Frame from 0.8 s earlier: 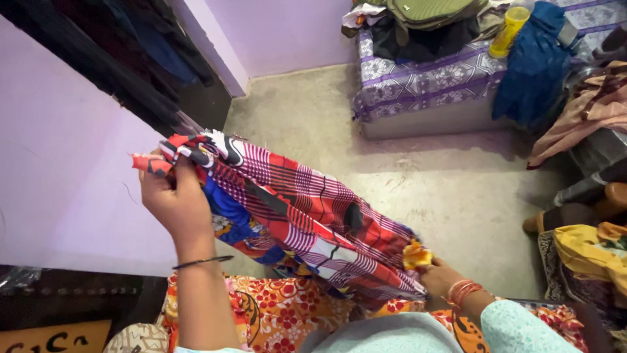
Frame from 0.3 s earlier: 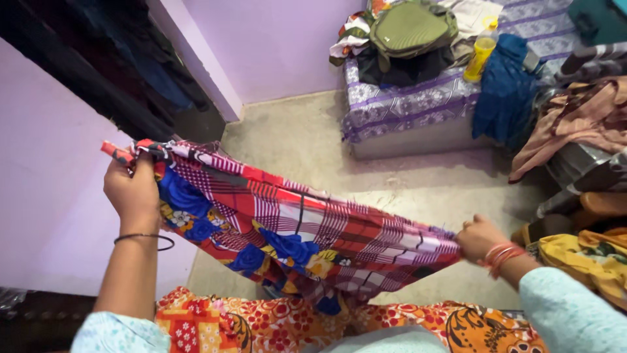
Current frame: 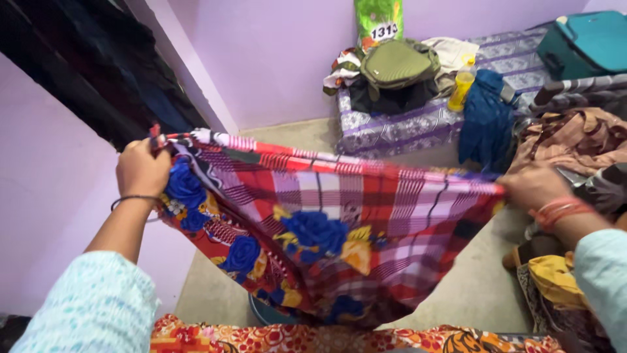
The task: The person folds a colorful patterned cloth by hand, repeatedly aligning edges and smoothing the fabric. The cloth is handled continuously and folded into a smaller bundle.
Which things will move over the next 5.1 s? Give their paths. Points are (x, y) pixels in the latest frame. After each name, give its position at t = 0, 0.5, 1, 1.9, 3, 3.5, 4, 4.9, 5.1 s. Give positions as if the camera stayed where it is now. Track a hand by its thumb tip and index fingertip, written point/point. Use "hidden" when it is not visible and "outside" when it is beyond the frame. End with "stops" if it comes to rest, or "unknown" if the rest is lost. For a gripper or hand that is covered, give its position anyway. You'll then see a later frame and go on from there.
red plaid floral cloth: (318, 230) (339, 216) (362, 198) (361, 199) (365, 180) (362, 206) (374, 225) (388, 250) (377, 261)
left hand: (166, 142)/(159, 147) (171, 108)/(162, 114) (170, 90)/(161, 93) (184, 105)/(176, 112) (189, 82)/(181, 91) (207, 102)/(201, 100) (293, 142)/(291, 145) (367, 265)/(357, 257) (367, 266)/(354, 255)
right hand: (510, 188)/(507, 185) (568, 151)/(548, 152) outside/(622, 125) (601, 138)/outside (591, 120)/(599, 99) (552, 136)/(551, 127) (512, 173)/(502, 171) (388, 271)/(400, 257) (374, 276)/(388, 245)

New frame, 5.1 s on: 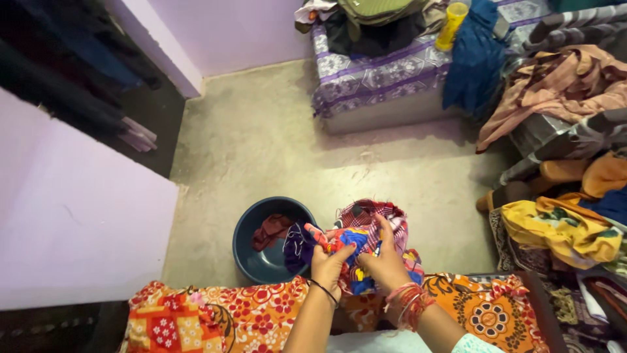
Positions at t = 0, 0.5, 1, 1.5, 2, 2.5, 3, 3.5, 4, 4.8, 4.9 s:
red plaid floral cloth: (364, 240) (351, 245) (352, 244) (354, 245) (320, 241) (299, 236) (300, 199) (321, 144) (362, 75) (362, 178) (360, 177)
left hand: (354, 246)/(339, 233) (342, 252)/(324, 232) (365, 291)/(351, 235) (327, 275)/(347, 233) (277, 229)/(282, 184) (232, 206)/(214, 166) (148, 160)/(126, 111) (87, 34)/outside outside (245, 108)/(260, 95) (238, 90)/(252, 77)
right hand: (362, 257)/(376, 221) (355, 250)/(349, 255) (376, 230)/(358, 248) (344, 276)/(350, 265) (340, 286)/(333, 258) (385, 264)/(364, 223) (441, 131)/(445, 124) (505, 9)/outside outside (542, 125)/(537, 113) (558, 107)/(551, 90)

